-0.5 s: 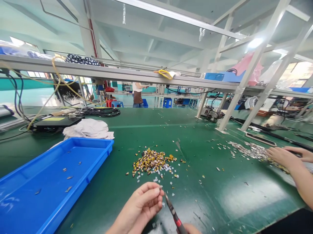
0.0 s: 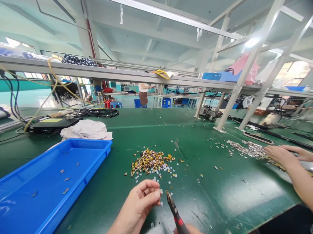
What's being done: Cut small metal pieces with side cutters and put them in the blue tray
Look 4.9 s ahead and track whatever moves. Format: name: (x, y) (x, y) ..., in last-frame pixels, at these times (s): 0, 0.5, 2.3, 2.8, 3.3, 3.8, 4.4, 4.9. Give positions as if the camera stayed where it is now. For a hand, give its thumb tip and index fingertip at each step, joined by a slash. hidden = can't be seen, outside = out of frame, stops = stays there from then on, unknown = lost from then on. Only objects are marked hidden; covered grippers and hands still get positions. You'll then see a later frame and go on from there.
red and black side cutters: (178, 218) (177, 220) (172, 225) (159, 225) (161, 223) (160, 223) (144, 232) (138, 233)
small metal piece: (161, 191) (161, 193) (157, 201) (157, 203) (156, 202) (154, 205) (144, 213) (139, 216)
left hand: (162, 192)/(160, 188) (162, 195)/(159, 194) (160, 197)/(157, 203) (157, 201)/(156, 203) (157, 199)/(156, 202) (156, 202)/(154, 206) (148, 217)/(144, 209) (146, 209)/(140, 212)
right hand: (286, 151)/(266, 160) (244, 189)/(225, 196) (206, 206)/(203, 208) (261, 154)/(254, 158) (246, 152)/(243, 154) (229, 158)/(232, 162) (218, 172)/(218, 172) (218, 165)/(216, 170)

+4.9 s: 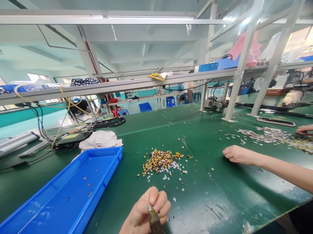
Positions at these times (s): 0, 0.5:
red and black side cutters: (157, 228) (166, 218)
small metal piece: (150, 208) (155, 198)
left hand: (155, 202)/(151, 205) (157, 195)/(156, 197)
right hand: (227, 157)/(227, 162) (281, 122)/(271, 130)

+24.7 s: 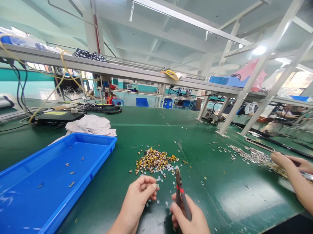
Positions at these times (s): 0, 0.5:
red and black side cutters: (180, 191) (168, 180)
right hand: (171, 200)/(171, 198) (160, 187)/(159, 187)

